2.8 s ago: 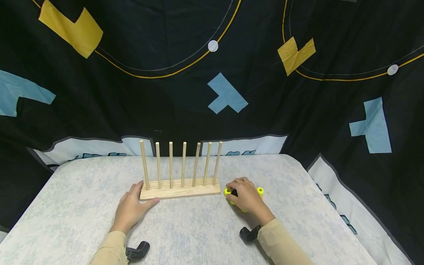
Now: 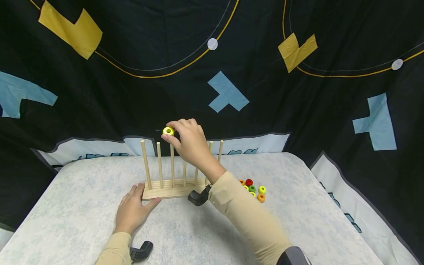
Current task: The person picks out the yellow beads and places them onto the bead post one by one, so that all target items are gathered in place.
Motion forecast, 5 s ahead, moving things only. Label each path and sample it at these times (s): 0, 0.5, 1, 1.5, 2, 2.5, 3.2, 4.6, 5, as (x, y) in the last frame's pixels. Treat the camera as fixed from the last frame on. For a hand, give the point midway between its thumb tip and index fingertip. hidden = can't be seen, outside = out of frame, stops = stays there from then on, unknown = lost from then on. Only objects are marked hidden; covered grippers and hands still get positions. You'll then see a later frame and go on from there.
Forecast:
yellow bead: (168, 132) (144, 135) (143, 139) (142, 140) (143, 142) (143, 144) (144, 156) (150, 187) (150, 187)
right hand: (161, 132) (136, 136) (136, 139) (136, 140) (136, 144) (137, 146) (137, 146) (203, 133) (233, 154)

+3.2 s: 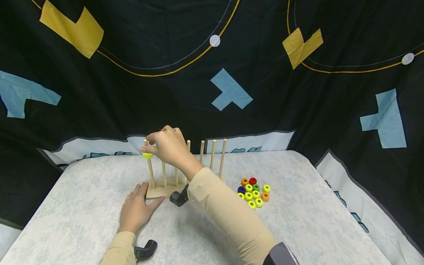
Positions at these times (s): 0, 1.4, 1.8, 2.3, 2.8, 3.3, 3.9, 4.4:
yellow bead: (147, 155) (153, 186) stops
yellow bead: (241, 196) (241, 196) (241, 196) (241, 196) (238, 196) (238, 197) (237, 197) (238, 180)
right hand: (140, 146) (206, 132) (236, 153) (235, 186) (232, 195) (231, 198) (229, 198) (231, 180)

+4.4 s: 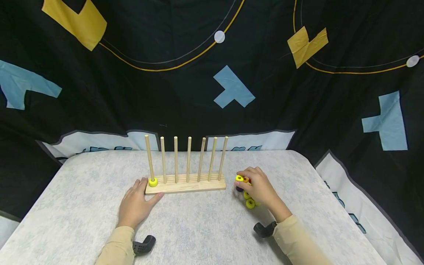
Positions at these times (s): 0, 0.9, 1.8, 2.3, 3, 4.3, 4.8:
yellow bead: (239, 178) (234, 130) (177, 124) (147, 129) (145, 134) (153, 179) (153, 179)
right hand: (231, 178) (225, 131) (168, 124) (140, 131) (138, 136) (139, 136) (153, 127)

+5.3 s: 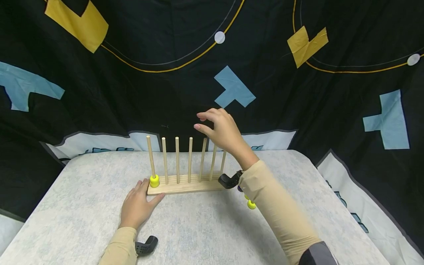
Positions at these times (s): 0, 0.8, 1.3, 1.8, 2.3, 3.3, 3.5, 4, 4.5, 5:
yellow bead: (259, 200) (259, 200) (259, 200) (259, 200) (259, 200) (258, 180) (257, 165) (244, 135) (224, 122) (197, 119)
right hand: (192, 122) (238, 150) (249, 175) (253, 197) (252, 202) (251, 180) (249, 165) (236, 137) (216, 124) (189, 122)

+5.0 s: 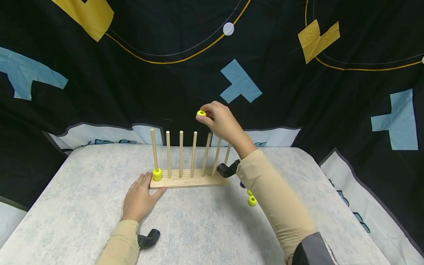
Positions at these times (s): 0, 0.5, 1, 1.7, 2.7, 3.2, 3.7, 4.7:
yellow bead: (201, 114) (165, 119) (151, 126) (152, 131) (152, 131) (152, 130) (157, 168) (157, 168)
right hand: (193, 116) (158, 122) (145, 128) (145, 133) (147, 131) (147, 133) (150, 131) (209, 131)

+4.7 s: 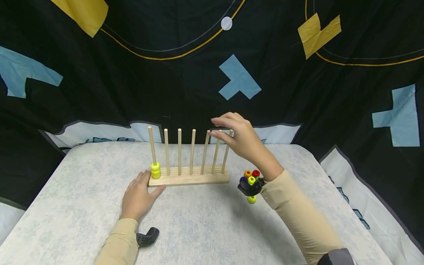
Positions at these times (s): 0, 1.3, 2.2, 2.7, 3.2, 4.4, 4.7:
yellow bead: (269, 181) (269, 181) (269, 178) (270, 173) (259, 147) (183, 113) (162, 116)
right hand: (207, 129) (265, 176) (261, 176) (261, 172) (250, 149) (175, 115) (154, 118)

